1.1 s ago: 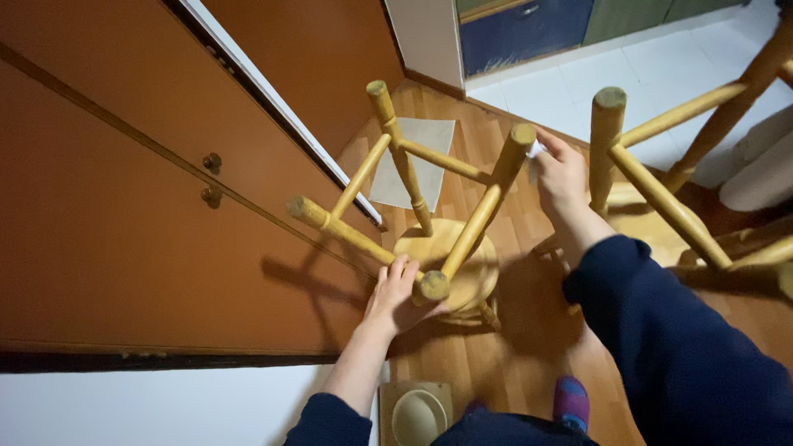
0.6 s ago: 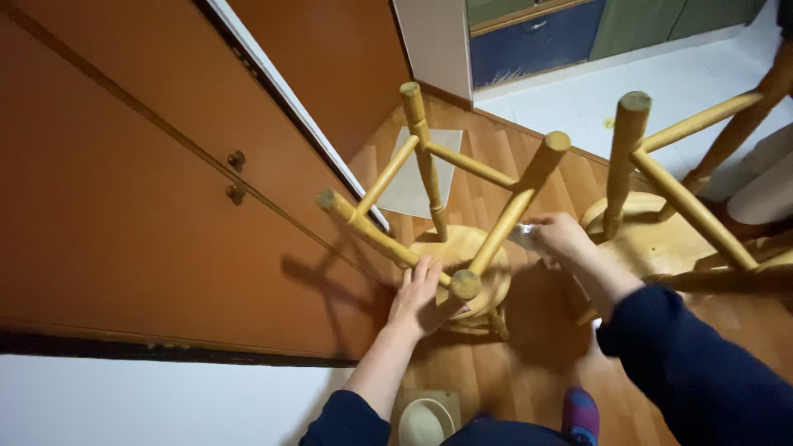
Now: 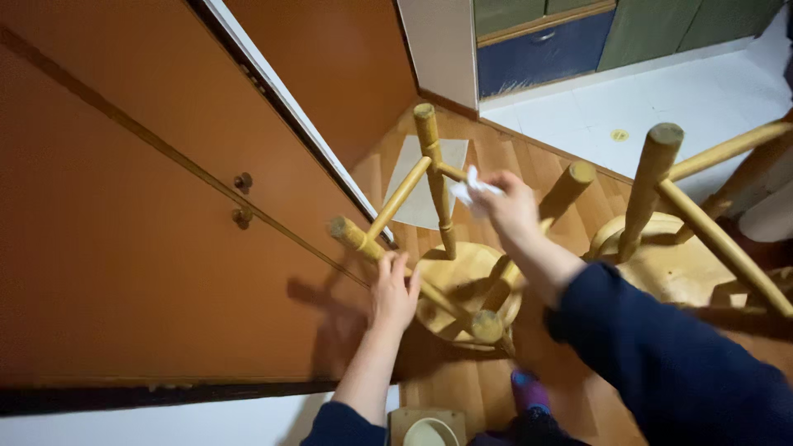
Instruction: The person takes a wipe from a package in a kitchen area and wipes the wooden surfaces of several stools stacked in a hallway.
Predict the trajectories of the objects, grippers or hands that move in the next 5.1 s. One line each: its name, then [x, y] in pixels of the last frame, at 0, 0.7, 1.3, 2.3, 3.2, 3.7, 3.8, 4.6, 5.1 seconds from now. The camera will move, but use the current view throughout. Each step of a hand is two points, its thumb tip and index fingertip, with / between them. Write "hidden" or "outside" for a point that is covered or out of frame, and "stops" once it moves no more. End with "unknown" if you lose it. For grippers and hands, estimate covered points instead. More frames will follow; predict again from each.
white wipe: [472, 190] [433, 137] hidden [334, 224] [338, 239] [341, 250] [335, 214] [351, 242] [320, 254]
left hand: [420, 271]/[406, 252] [401, 283]/[389, 270] [400, 287]/[388, 279] [411, 283]/[399, 270] [413, 288]/[408, 288] [411, 286]/[407, 281] [411, 285]/[406, 280] [409, 288]/[407, 279] [411, 280]/[406, 278]
right hand: [477, 190]/[480, 183] [435, 140]/[436, 134] [410, 129]/[402, 144] [339, 219]/[342, 221] [340, 270]/[325, 274] [361, 247]/[346, 244] [348, 227]/[339, 222] [356, 244]/[346, 237] [337, 251]/[322, 240]

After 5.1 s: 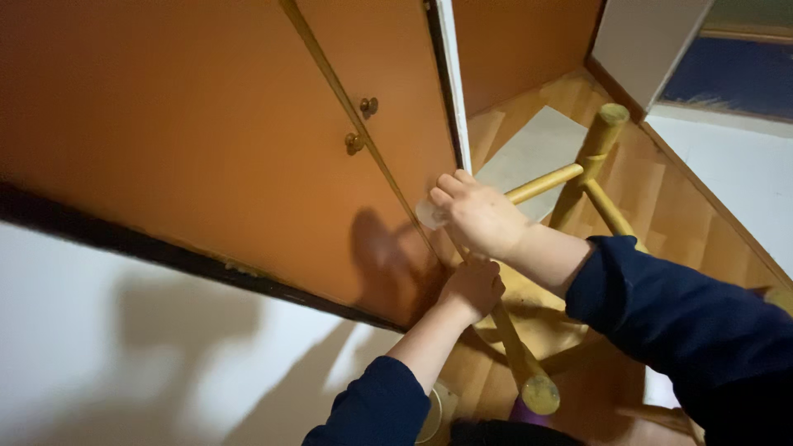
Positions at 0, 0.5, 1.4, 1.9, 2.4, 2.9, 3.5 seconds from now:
white wipe: [430, 213] [457, 214] [506, 215] [639, 328] outside outside outside
left hand: [500, 278]/[494, 272] [507, 268]/[504, 257] [508, 264]/[499, 261] [502, 264]/[492, 238] [408, 368]/[403, 337] outside outside
right hand: [448, 219]/[438, 200] [461, 229]/[454, 213] [523, 224]/[509, 208] [679, 325]/[647, 307] outside/[663, 436] outside outside

